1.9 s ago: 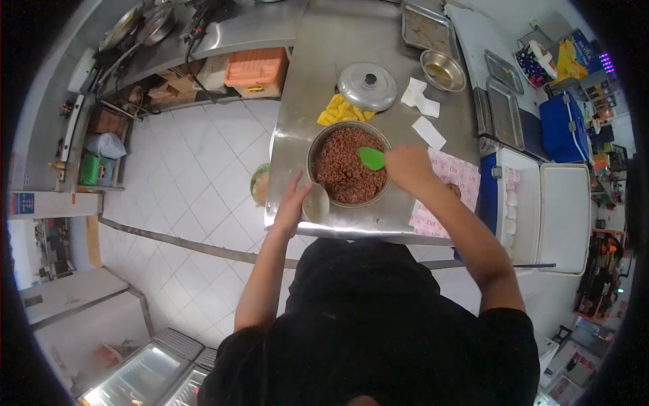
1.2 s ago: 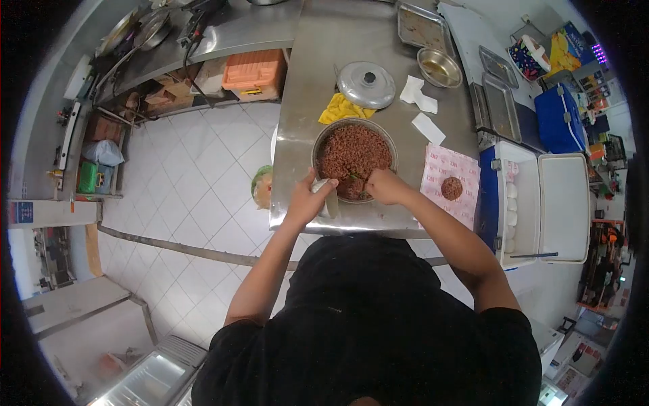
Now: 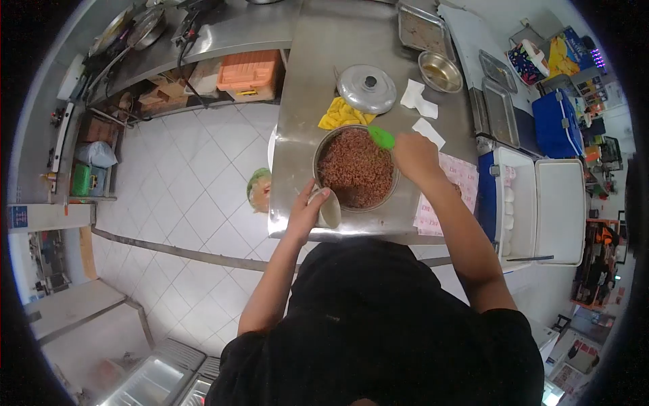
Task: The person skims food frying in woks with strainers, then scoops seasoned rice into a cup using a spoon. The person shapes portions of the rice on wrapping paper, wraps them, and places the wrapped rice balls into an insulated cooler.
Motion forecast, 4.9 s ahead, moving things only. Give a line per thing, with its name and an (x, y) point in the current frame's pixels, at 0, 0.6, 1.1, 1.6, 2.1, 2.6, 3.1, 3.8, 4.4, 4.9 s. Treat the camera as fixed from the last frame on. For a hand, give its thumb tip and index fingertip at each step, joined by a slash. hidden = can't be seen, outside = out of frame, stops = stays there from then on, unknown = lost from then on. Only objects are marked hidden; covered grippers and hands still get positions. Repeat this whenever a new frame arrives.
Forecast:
green plastic rice spoon: (382, 137) (355, 165) (372, 150) (356, 138) (356, 162) (373, 172) (378, 180) (372, 164) (355, 156) (356, 156)
small white cup: (328, 208) (333, 209) (337, 206) (338, 208) (322, 205) (327, 206) (322, 203) (333, 172) (338, 153) (342, 167)
left hand: (326, 191)/(312, 180) (330, 191)/(314, 183) (338, 191)/(319, 183) (334, 188)/(317, 184) (312, 183)/(319, 186) (319, 186)/(315, 183) (314, 181)/(320, 186) (327, 157)/(328, 158) (326, 142)/(341, 137) (326, 153)/(342, 148)
right hand: (402, 143)/(402, 147) (373, 186)/(375, 189) (377, 172)/(377, 174) (371, 146)/(373, 149) (373, 187)/(376, 188) (383, 197)/(384, 199) (391, 190)/(396, 194) (391, 167)/(393, 172) (377, 171)/(373, 182) (376, 171)/(383, 177)

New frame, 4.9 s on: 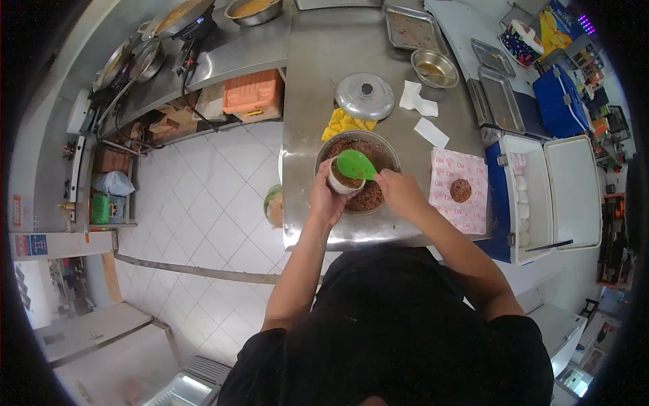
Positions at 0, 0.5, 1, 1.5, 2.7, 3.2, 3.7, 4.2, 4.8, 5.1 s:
small white cup: (345, 178) (362, 223) (405, 209) stops
pink printed wrapping sheet: (459, 191) (459, 191) (459, 191) (461, 197) (455, 192) (462, 197) (458, 195) (484, 195) (516, 175) (517, 174)
round portion of brown rice: (345, 177) (362, 222) (404, 206) (404, 212) stops
left hand: (327, 166)/(341, 159) (373, 251)/(363, 211) (420, 218)/(394, 211) (448, 227)/(450, 221) (470, 218)/(462, 202) (453, 211)/(458, 199) (451, 192)/(452, 186) (483, 175)/(487, 183) (471, 203)/(478, 177) (479, 208)/(486, 176)
right hand: (377, 177)/(385, 182) (432, 188)/(431, 181) (479, 234)/(479, 226) (485, 220)/(485, 216) (468, 202)/(468, 196) (471, 211)/(471, 206) (470, 196)/(469, 195) (488, 199)/(488, 194) (515, 171)/(517, 169) (527, 168)/(528, 166)

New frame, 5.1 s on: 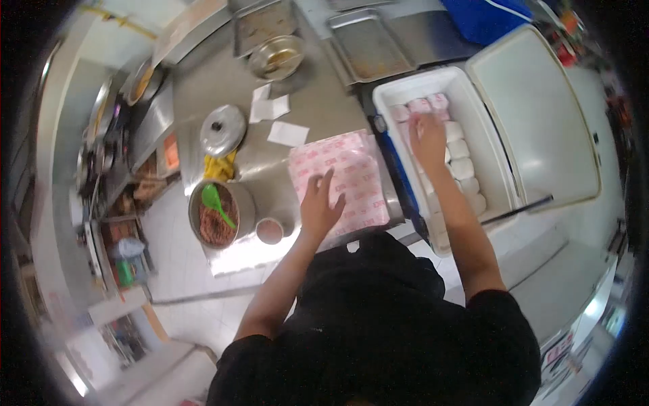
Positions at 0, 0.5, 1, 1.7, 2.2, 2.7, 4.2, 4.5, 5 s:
small white cup: (269, 230) (273, 226) (327, 200) hidden hidden hidden hidden hidden hidden
small wire skimmer: hidden hidden hidden hidden (150, 79) (150, 79) (132, 98) (124, 103) (123, 82)
left hand: (344, 206)/(329, 169) (288, 233)/(253, 228) (262, 285)/(238, 269) (158, 288)/(155, 285) (179, 322)/(177, 323) (134, 277)/(136, 277) (131, 248)/(134, 248) stops
right hand: (410, 123)/(413, 118) (318, 215)/(318, 211) (327, 204)/(323, 185) (174, 279)/(167, 271) (137, 209)/(138, 205) (126, 157)/(129, 160) (92, 128)/(95, 127) (92, 130)/(95, 127) (99, 120)/(101, 116)

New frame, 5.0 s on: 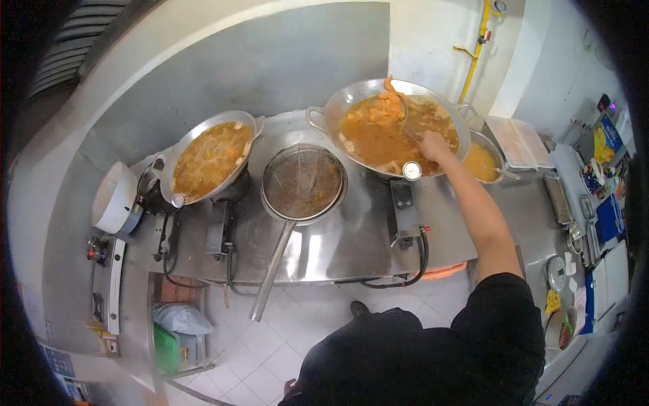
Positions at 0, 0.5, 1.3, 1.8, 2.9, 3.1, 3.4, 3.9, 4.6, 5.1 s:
small white cup: hidden hidden hidden hidden hidden (594, 335) (596, 329) (599, 321) (605, 319) (580, 352)
left hand: (300, 376)/(297, 373) (296, 378)/(294, 375) (303, 394)/(300, 394) outside outside outside (550, 385)/(554, 377) (585, 325)/(592, 312) (599, 322)/(598, 318) (565, 351)/(562, 347)
right hand: (422, 142)/(422, 139) (466, 156)/(459, 146) (353, 217)/(340, 205) (363, 272)/(356, 274) outside (548, 404)/(548, 401) (568, 388)/(567, 386) (585, 358)/(585, 355) (596, 319)/(595, 319) (574, 324)/(577, 316)

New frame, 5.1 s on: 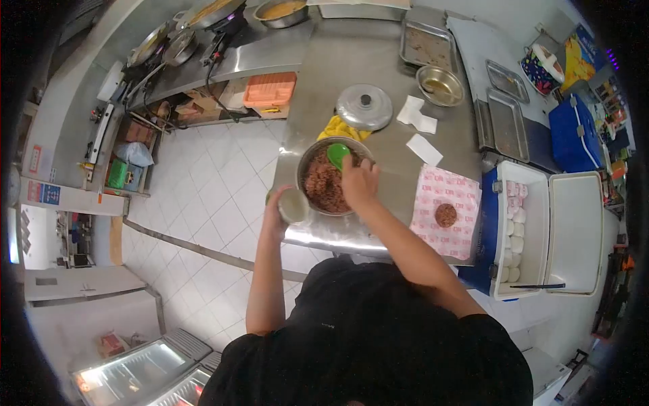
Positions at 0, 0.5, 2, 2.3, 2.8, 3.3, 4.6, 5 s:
green plastic rice spoon: (339, 155) (338, 175) (329, 173) (329, 170) (336, 164) stops
small white cup: (292, 206) (288, 204) (318, 171) (316, 177) (331, 233) (383, 213) (375, 216) (375, 216)
round portion of brown rice: hidden hidden hidden (319, 181) (331, 233) (379, 212) (376, 216) (376, 216)
left hand: (279, 188)/(291, 186) (284, 187)/(295, 186) (307, 162)/(315, 160) (302, 164)/(311, 162) (336, 247)/(333, 216) (397, 226)/(372, 217) (431, 238)/(434, 228) (445, 263)/(452, 240)
right hand: (347, 172)/(353, 157) (349, 180)/(356, 184) (337, 187)/(342, 195) (340, 183)/(346, 188) (404, 208)/(415, 209) (468, 244)/(468, 232) (464, 249)/(466, 239) (463, 236)/(463, 238)

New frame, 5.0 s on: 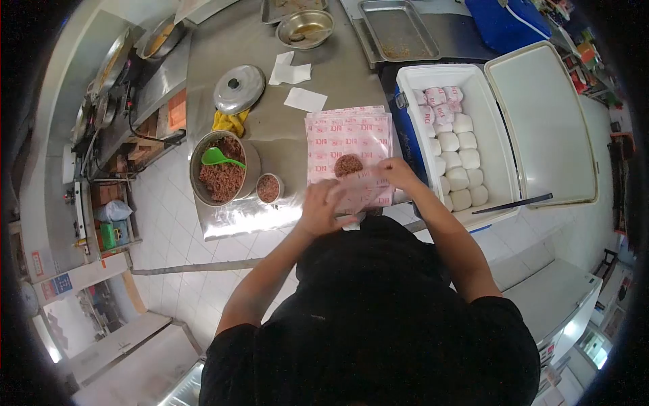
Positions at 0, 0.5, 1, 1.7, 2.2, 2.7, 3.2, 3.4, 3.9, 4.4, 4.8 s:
small white cup: (269, 189) (269, 189) (269, 189) (269, 189) (269, 189) (269, 189) (269, 189) (269, 189) (268, 190) (342, 154) (305, 173)
pink printed wrapping sheet: (350, 162) (350, 165) (348, 158) (345, 171) (347, 167) (349, 157) (372, 144) (451, 107) (459, 110) (463, 101) (436, 92)
round portion of brown rice: (268, 189) (268, 189) (268, 189) (268, 189) (268, 189) (268, 189) (268, 189) (268, 189) (270, 188) (301, 170) (336, 152)
left hand: (350, 212)/(344, 185) (365, 199)/(353, 170) (366, 195)/(363, 169) (350, 201)/(345, 180) (326, 175)/(330, 166) (339, 158)/(338, 158) (368, 147)/(361, 132) (325, 169)/(294, 140) (291, 191)/(253, 187) (352, 174)/(361, 146) (307, 182)/(295, 155)
right hand: (373, 174)/(376, 175) (375, 160)/(386, 154) (376, 149)/(380, 129) (346, 177)/(350, 166) (366, 178)/(368, 169) (358, 157)/(363, 160) (373, 153)/(381, 145) (444, 111)/(449, 108) (459, 103)/(464, 105) (456, 97)/(467, 87) (361, 96)/(363, 84)

